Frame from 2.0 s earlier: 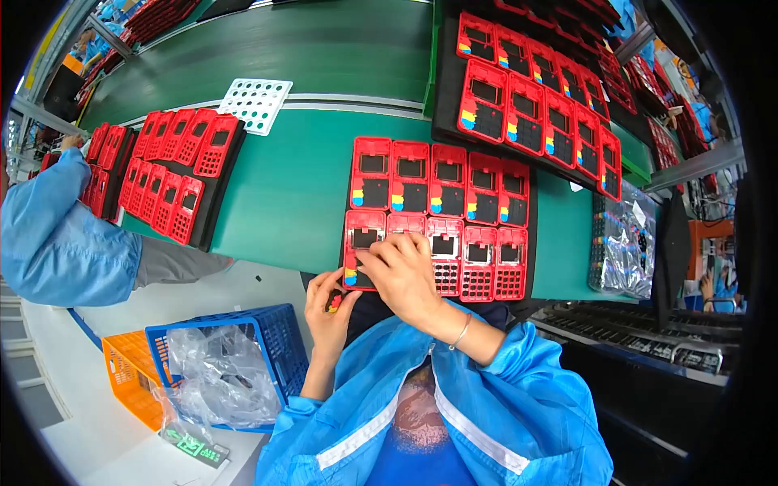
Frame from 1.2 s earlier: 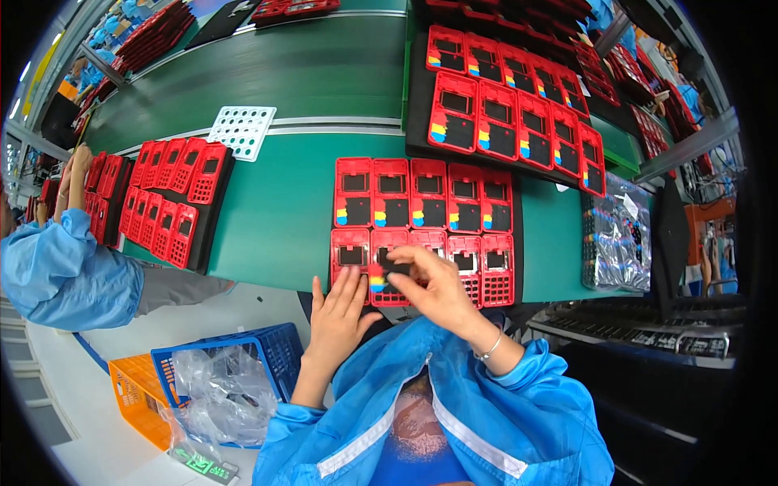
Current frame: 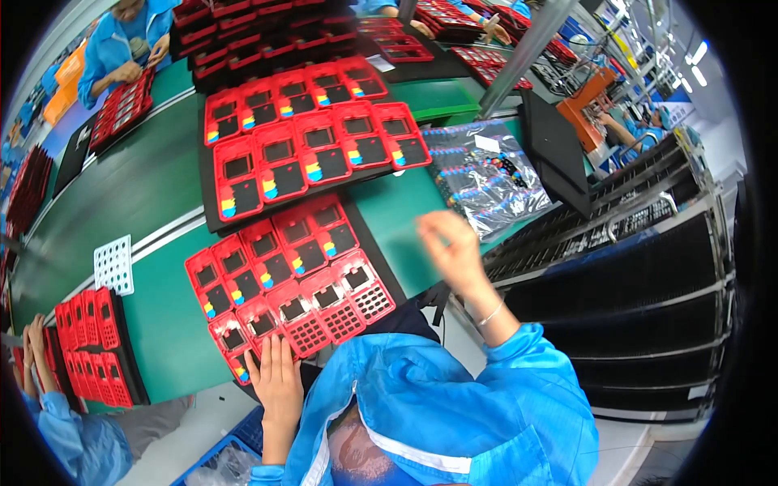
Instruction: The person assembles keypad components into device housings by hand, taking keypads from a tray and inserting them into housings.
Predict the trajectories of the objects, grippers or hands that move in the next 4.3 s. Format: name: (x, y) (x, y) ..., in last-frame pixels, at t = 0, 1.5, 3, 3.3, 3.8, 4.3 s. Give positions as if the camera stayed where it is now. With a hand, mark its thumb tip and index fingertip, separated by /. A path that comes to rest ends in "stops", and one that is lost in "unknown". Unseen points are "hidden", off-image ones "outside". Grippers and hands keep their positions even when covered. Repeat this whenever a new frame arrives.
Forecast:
bunch of black keypads: hidden (500, 165) (325, 374) (324, 373) (323, 372) (329, 383)
left hand: (294, 363)/(283, 342) (293, 361)/(279, 339) (307, 368)/(314, 358) (303, 367)/(309, 356) (302, 367)/(310, 353) (312, 370)/(320, 358)
right hand: (426, 230)/(424, 221) (501, 172)/(512, 159) (324, 349)/(307, 340) (330, 354)/(310, 345) (324, 348)/(307, 334) (336, 374)/(319, 351)

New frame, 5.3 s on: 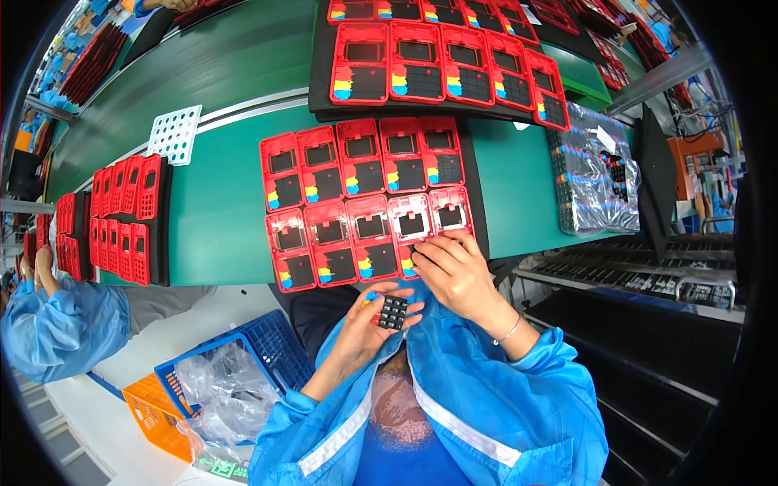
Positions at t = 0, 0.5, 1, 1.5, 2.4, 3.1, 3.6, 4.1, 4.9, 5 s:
black keypad with colored keys: hidden hidden hidden hidden (408, 313) (459, 249) stops
left hand: (381, 297)/(395, 284) (383, 309)/(391, 288) (391, 305)/(395, 286) (393, 303)/(398, 282) (388, 302)/(396, 278) (400, 314)/(406, 292) (428, 305)/(451, 278) (424, 290)/(439, 254) (404, 294)/(417, 254) (405, 294)/(418, 254)
right hand: (424, 272)/(418, 258) (403, 324)/(399, 297) (419, 310)/(415, 294) (417, 310)/(416, 286) (420, 320)/(416, 303) (459, 277)/(450, 259) (458, 271)/(458, 251) (461, 271)/(462, 252) (450, 273)/(452, 251) (444, 277)/(444, 254)

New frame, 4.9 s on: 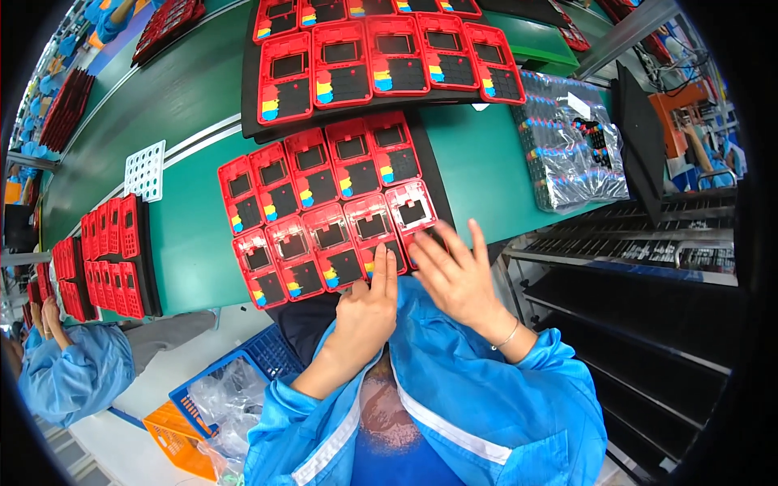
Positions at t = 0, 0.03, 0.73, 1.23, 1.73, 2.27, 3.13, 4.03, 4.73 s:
bunch of black keypads: hidden hidden hidden (350, 311) (357, 313) (319, 314) (285, 326) hidden (283, 330)
left hand: (379, 297)/(386, 255) (380, 296)/(386, 255) (374, 304)/(373, 262) (340, 313)/(338, 268) (348, 312)/(339, 268) (311, 316)/(299, 276) (283, 328)/(266, 285) unknown
right hand: (423, 270)/(420, 248) (417, 274)/(412, 252) (402, 281)/(397, 256) (369, 292)/(359, 270) (368, 283)/(353, 259) (324, 293)/(313, 275) (348, 301)/(335, 271) (423, 274)/(423, 247) (430, 274)/(424, 249)

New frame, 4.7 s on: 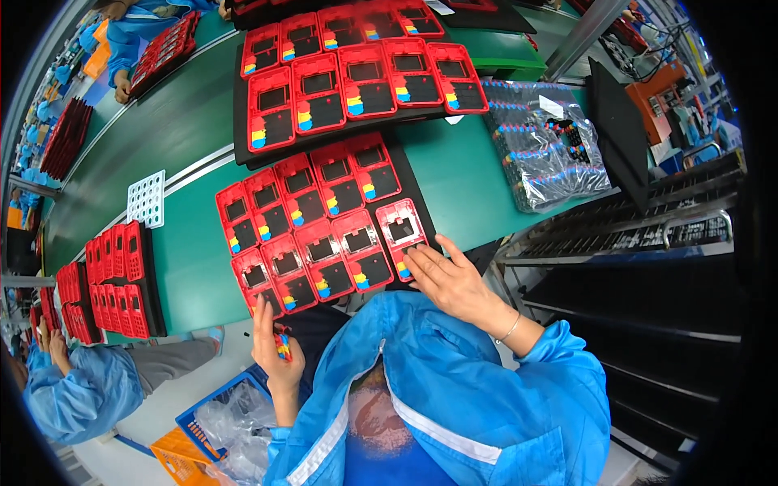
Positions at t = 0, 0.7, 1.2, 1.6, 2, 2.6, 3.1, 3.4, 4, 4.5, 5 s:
bunch of black keypads: (282, 344) (269, 342) (268, 337) (271, 338) (259, 340) (250, 340) (241, 340) (241, 340) (238, 335) (237, 328) (241, 317)
left hand: (282, 339)/(266, 302) (269, 335)/(253, 300) (269, 330)/(250, 295) (274, 331)/(254, 297) (262, 336)/(242, 303) (249, 335)/(231, 304) (245, 338)/(223, 308) (245, 336)/(224, 306) (245, 334)/(224, 304) (247, 326)/(232, 296) (251, 309)/(238, 287)
right hand: (418, 283)/(409, 260) (392, 229)/(389, 200) (381, 212)/(386, 179) (385, 193)/(383, 178) (392, 198)/(387, 180) (386, 200)/(377, 186) (357, 206)/(358, 195) (367, 215)/(362, 195) (326, 228)/(332, 213) (285, 239)/(285, 222) (255, 258)/(252, 236)

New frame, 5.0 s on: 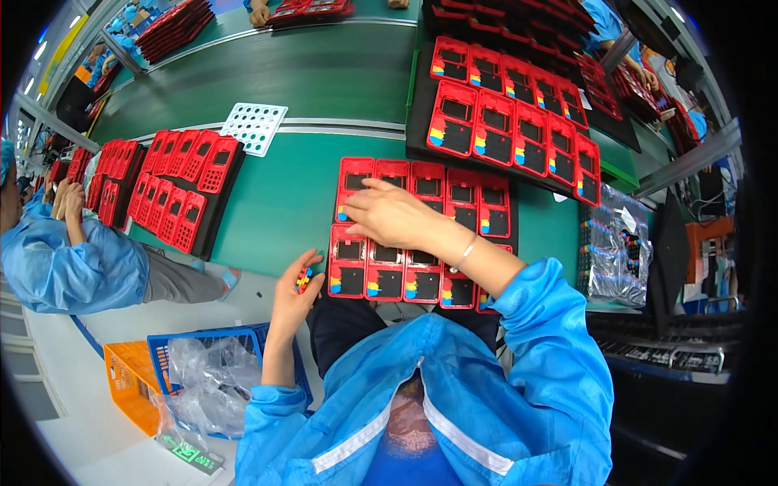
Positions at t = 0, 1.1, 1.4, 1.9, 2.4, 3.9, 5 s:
black foam tray of red housings: (423, 233) (423, 233) (423, 233) (423, 233) (423, 233) (444, 282) (502, 99)
bunch of black keypads: (304, 279) (352, 233) (367, 219) (344, 269) (324, 316) (291, 310) (350, 116)
left hand: (320, 276)/(314, 250) (373, 231)/(390, 203) (352, 215)/(372, 186) (326, 237)/(350, 211) (311, 311)/(336, 273) (323, 323)/(312, 303) (380, 104)/(371, 99)
right hand: (355, 233)/(360, 212) (407, 236)/(402, 216) (406, 237)/(401, 216) (369, 225)/(371, 214) (396, 302)/(382, 276) (536, 313)/(542, 295) (623, 181)/(611, 163)

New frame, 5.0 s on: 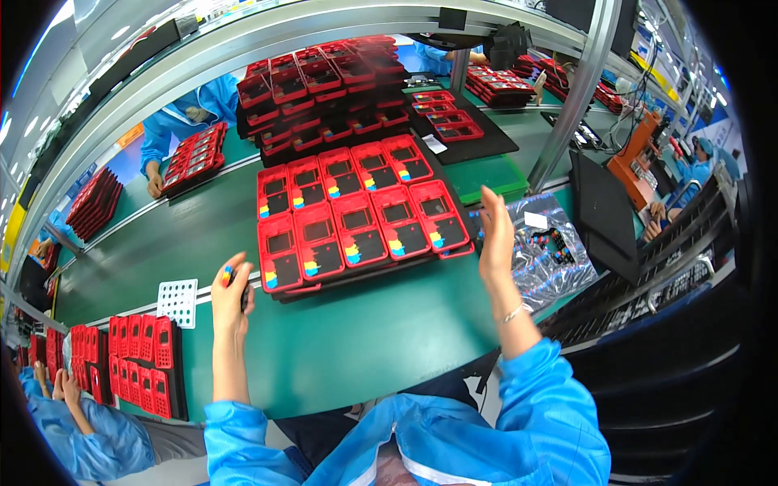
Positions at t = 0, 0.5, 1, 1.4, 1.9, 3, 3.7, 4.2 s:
black foam tray of red housings: (143, 363) (143, 363) (143, 363) (138, 370) (160, 390) (379, 334) stops
bunch of black keypads: (233, 282) (239, 314) (252, 460) (260, 478) (257, 482) (340, 428) (315, 401) (285, 405)
black keypad with colored keys: hidden hidden hidden hidden hidden hidden (343, 389) (311, 336)
left hand: (249, 265)/(246, 257) (253, 304)/(245, 289) (249, 448)/(242, 441) (254, 469)/(248, 464) (249, 472)/(244, 467) (353, 424)/(349, 411) (324, 394)/(319, 374) (278, 397)/(282, 383)
right hand: (496, 200)/(481, 188) (498, 216)/(484, 205) (256, 382)/(254, 373) (168, 374)/(176, 370) (192, 403)/(196, 394) (477, 309)/(475, 294) (350, 383)/(343, 369) (317, 329)/(313, 320)

